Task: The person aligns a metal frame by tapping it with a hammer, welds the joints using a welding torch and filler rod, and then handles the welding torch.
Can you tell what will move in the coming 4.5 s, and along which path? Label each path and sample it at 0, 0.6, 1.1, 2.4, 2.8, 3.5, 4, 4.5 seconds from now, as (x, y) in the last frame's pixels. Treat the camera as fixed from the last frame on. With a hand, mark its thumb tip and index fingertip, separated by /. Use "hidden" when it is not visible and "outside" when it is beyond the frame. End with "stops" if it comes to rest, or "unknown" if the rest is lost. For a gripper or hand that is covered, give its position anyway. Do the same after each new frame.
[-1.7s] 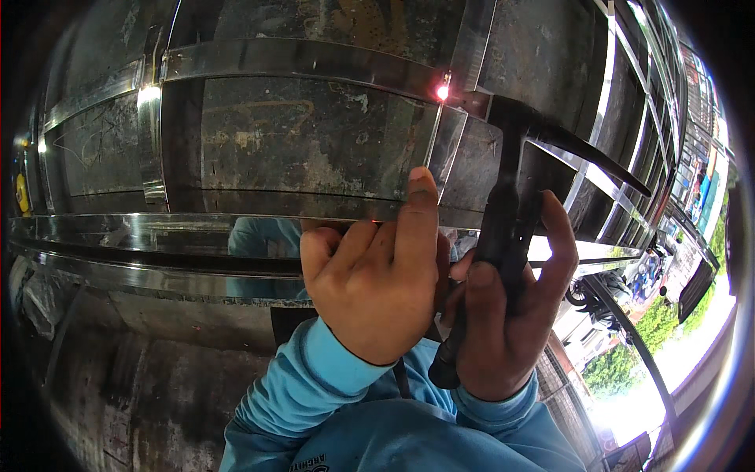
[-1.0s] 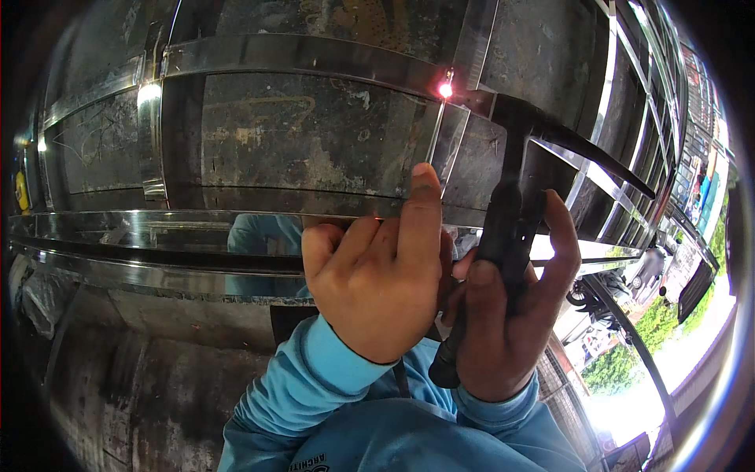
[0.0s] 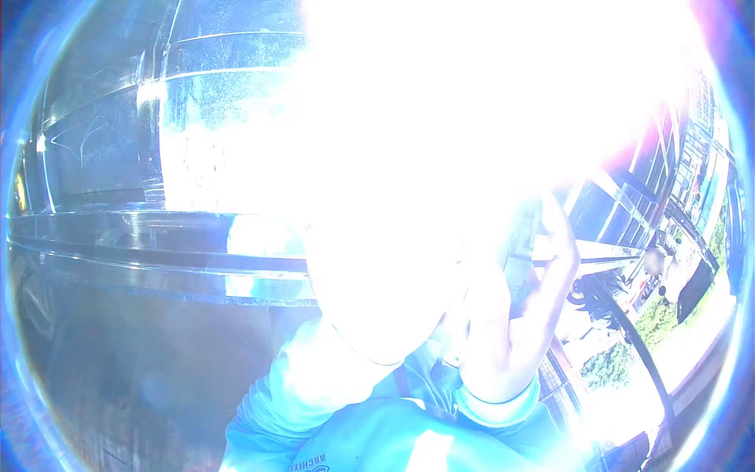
black TIG welding torch: (519, 224) (506, 216) (506, 215) (500, 215) (502, 214) (503, 216) (502, 215) (496, 214)
thin metal filler rod: (438, 133) (435, 136) (434, 135) (424, 139) (428, 134) (428, 135) (428, 137) (416, 190)
left hand: (416, 222)/(427, 175) (418, 228)/(418, 175) (412, 220)/(422, 174) (431, 227)/(417, 170) (405, 219)/(416, 171) (404, 223)/(416, 178) (407, 230)/(417, 181) (340, 296)/(371, 233)
right hand: (493, 266)/(558, 202) (482, 274)/(539, 204) (484, 273)/(546, 207) (476, 270)/(543, 203) (478, 271)/(541, 203) (478, 275)/(542, 206) (483, 269)/(546, 203) (484, 249)/(527, 187)

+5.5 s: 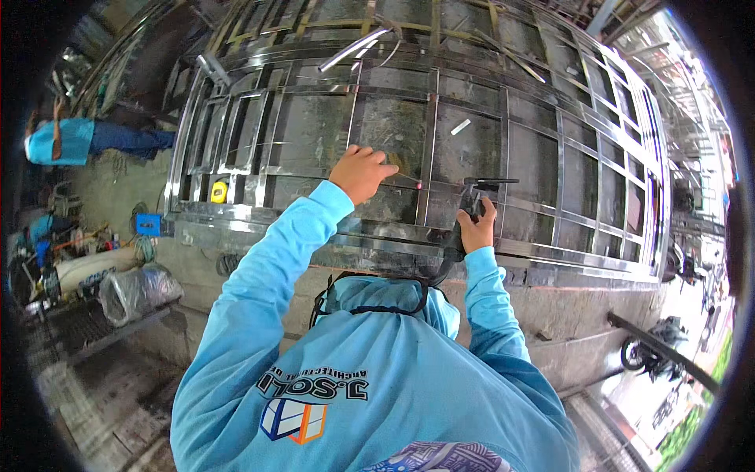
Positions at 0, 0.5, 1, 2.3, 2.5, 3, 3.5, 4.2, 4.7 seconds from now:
black TIG welding torch: (470, 205) (486, 214) (469, 237) (455, 331) (418, 320) (341, 281) (338, 265) (338, 281) (318, 288)
thin metal filler rod: (403, 177) (395, 138) (385, 135) stops
left hand: (376, 176)/(394, 170) (368, 139)/(382, 132) (387, 191)/(393, 186) (430, 395)/(465, 327) (401, 380)/(436, 319) (362, 333)/(365, 286) (336, 328)/(324, 265) (372, 339)/(364, 284) (345, 336)/(320, 271)
right hand: (459, 212)/(485, 198) (471, 224)/(495, 216) (457, 249)/(485, 234) (440, 369)/(477, 325) (404, 363)/(435, 315) (336, 319)/(350, 279) (339, 305)/(366, 250) (353, 330)/(352, 259) (320, 329)/(325, 279)

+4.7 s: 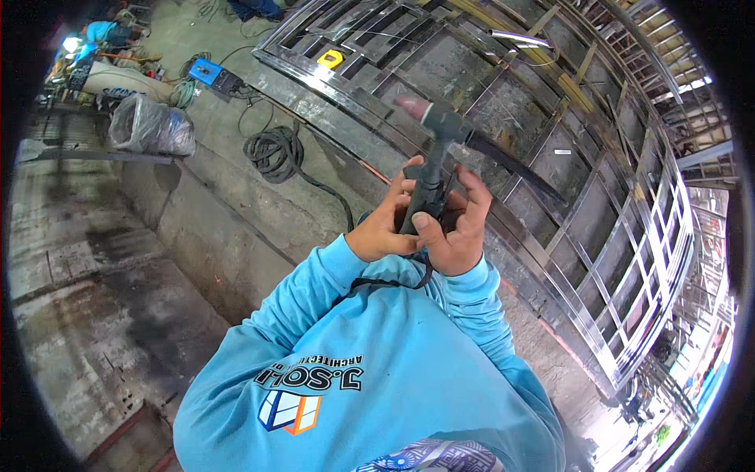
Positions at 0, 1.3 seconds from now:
black TIG welding torch: (431, 177) (366, 138)
left hand: (421, 244)/(423, 171) (382, 183)/(399, 151)
right hand: (416, 217)/(456, 169) (353, 174)/(390, 124)

